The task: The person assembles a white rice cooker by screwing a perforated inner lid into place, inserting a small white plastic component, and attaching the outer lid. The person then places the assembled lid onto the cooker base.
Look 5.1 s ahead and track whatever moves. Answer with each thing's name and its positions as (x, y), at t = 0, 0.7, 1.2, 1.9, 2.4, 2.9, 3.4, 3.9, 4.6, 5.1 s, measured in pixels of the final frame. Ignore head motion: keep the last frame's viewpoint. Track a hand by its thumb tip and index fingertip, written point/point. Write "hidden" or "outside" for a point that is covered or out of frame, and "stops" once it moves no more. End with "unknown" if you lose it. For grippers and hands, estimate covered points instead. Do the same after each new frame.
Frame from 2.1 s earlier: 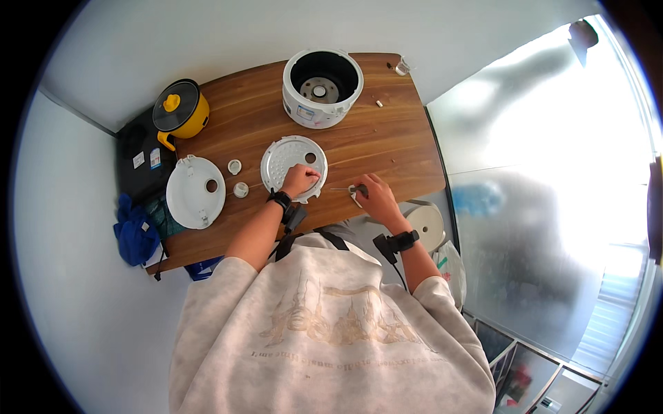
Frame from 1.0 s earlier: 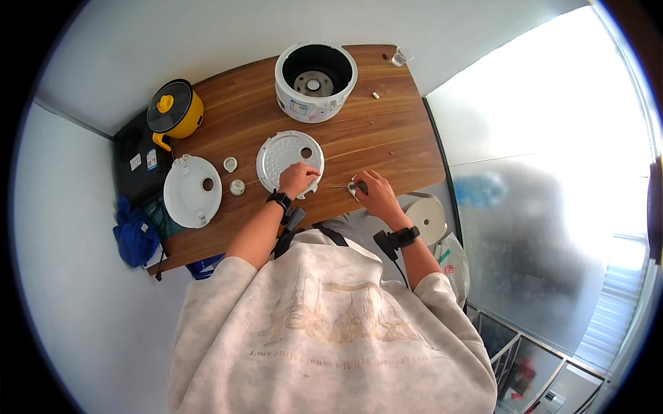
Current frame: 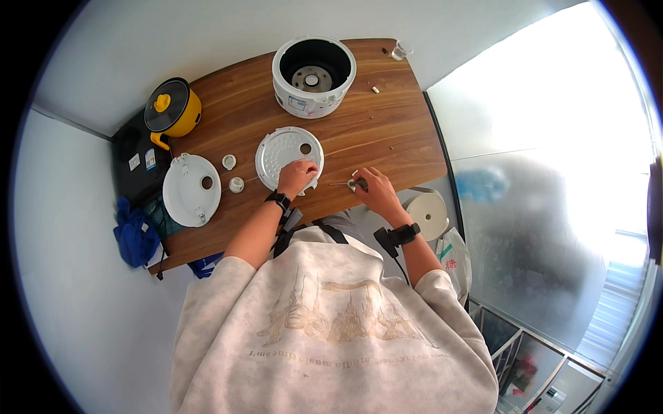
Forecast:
gray-handled screwdriver: (350, 183) (347, 174) (345, 173) (341, 174) (342, 173) (335, 175) (333, 171) (332, 168) (330, 170) (336, 167)
right hand: (358, 186)/(357, 178) (358, 178)/(357, 169) (356, 176)/(355, 168) (346, 178)/(348, 171) (349, 180)/(350, 172) (339, 186)/(341, 176) (344, 180)/(339, 165) (348, 176)/(340, 164) (343, 175)/(341, 171) (344, 174)/(345, 161)

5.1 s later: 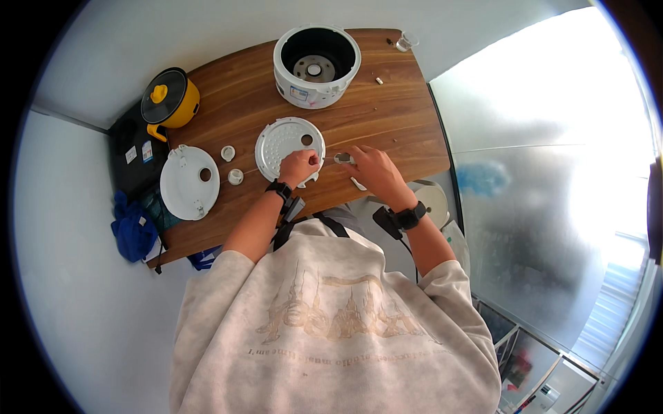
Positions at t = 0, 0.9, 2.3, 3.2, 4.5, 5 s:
gray-handled screwdriver: (337, 158) (345, 163) (351, 164) (342, 162) (333, 160) (329, 161)
right hand: (345, 166)/(347, 153) (358, 172)/(356, 158) (365, 174)/(364, 159) (358, 170)/(355, 156) (351, 164)/(337, 155) (340, 167)/(335, 162)

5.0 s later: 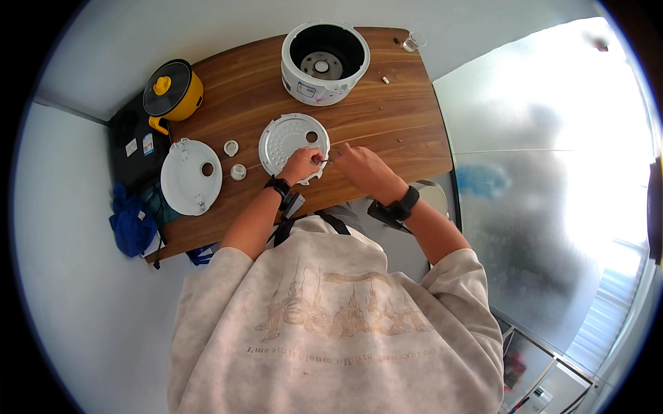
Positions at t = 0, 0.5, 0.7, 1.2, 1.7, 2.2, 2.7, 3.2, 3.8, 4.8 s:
gray-handled screwdriver: (334, 158) (321, 155) (325, 155) (327, 155) (325, 156) (330, 149) (351, 170) (355, 165) (355, 160) (353, 167)
left hand: (318, 167)/(321, 160) (322, 164)/(322, 158) (318, 167)/(320, 161) (319, 167)/(325, 159) (319, 167)/(324, 159) (320, 168)/(325, 159) (308, 179)/(314, 169) stops
right hand: (344, 165)/(339, 160) (321, 164)/(326, 164) (321, 160)/(334, 159) (328, 162)/(332, 148) (332, 161)/(329, 145) (326, 156)/(332, 143) (358, 175)/(366, 166) (360, 174)/(362, 163) (366, 166)/(361, 157) (357, 171)/(365, 173)

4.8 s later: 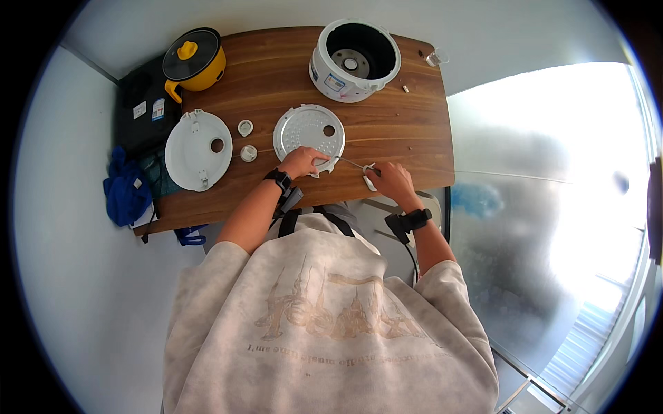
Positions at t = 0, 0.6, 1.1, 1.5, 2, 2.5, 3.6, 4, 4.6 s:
round perforated inner lid: (309, 139) (309, 139) (309, 139) (309, 139) (309, 139) (309, 139) (311, 150) (313, 158) (329, 174)
gray-handled screwdriver: (365, 168) (365, 165) (368, 158) (367, 157) (360, 150) (354, 159) (351, 161) (360, 160) (357, 149)
left hand: (315, 174)/(330, 159) (315, 175)/(330, 159) (315, 175)/(330, 159) (315, 175)/(330, 159) (316, 174)/(330, 159) (317, 175)/(330, 159) (295, 125)/(306, 112) (291, 136)/(295, 127) (294, 174)/(292, 180)
right hand: (368, 171)/(375, 175) (369, 170)/(373, 170) (375, 164)/(374, 156) (374, 162)/(372, 154) (372, 153)/(371, 154) (358, 163)/(360, 160) (355, 168)/(355, 166) (360, 167)/(366, 167) (364, 154)/(366, 154)

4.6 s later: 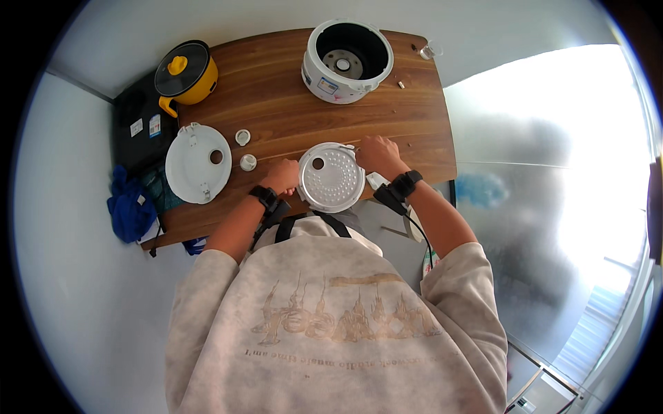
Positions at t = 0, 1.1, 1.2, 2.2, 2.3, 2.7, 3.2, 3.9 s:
round perforated inner lid: (330, 177) (336, 153) (336, 153) (327, 146) (327, 143) (320, 143) (325, 147) (311, 153)
gray-handled screwdriver: (356, 150) (327, 152) (327, 153) (312, 163) (314, 165) (334, 176) (345, 179) (355, 176)
left hand: (295, 179)/(294, 185) (319, 185)/(318, 191) (319, 188)/(318, 196) (305, 139)/(295, 138) (303, 140)/(293, 143) (306, 164)/(304, 175) (299, 159)/(323, 142) (299, 169)/(307, 154)
right hand: (363, 155)/(366, 154) (331, 159)/(337, 155) (330, 160)/(336, 155) (319, 172)/(320, 169) (321, 174)/(321, 171) (341, 183)/(344, 182) (351, 188)/(352, 188) (360, 184)/(364, 185)

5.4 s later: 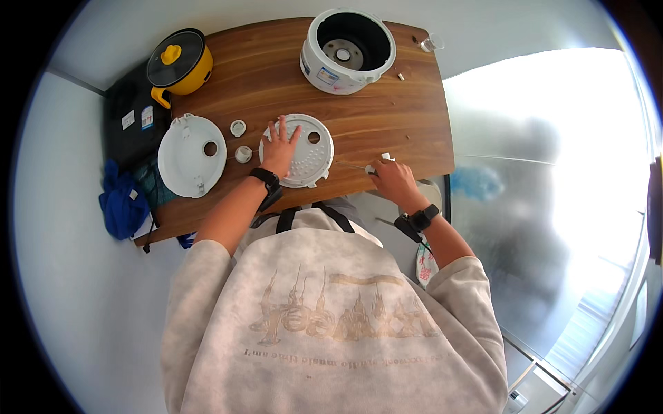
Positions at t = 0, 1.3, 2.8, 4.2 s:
gray-handled screwdriver: (368, 169) (359, 161) (350, 168) (364, 157)
left hand: (281, 175)/(298, 127) (280, 175)/(299, 125) (283, 174)/(298, 127) (270, 157)/(266, 137)
right hand: (372, 177)/(376, 170) (374, 166)/(366, 159) (351, 171)/(359, 173) (364, 163)/(369, 168)

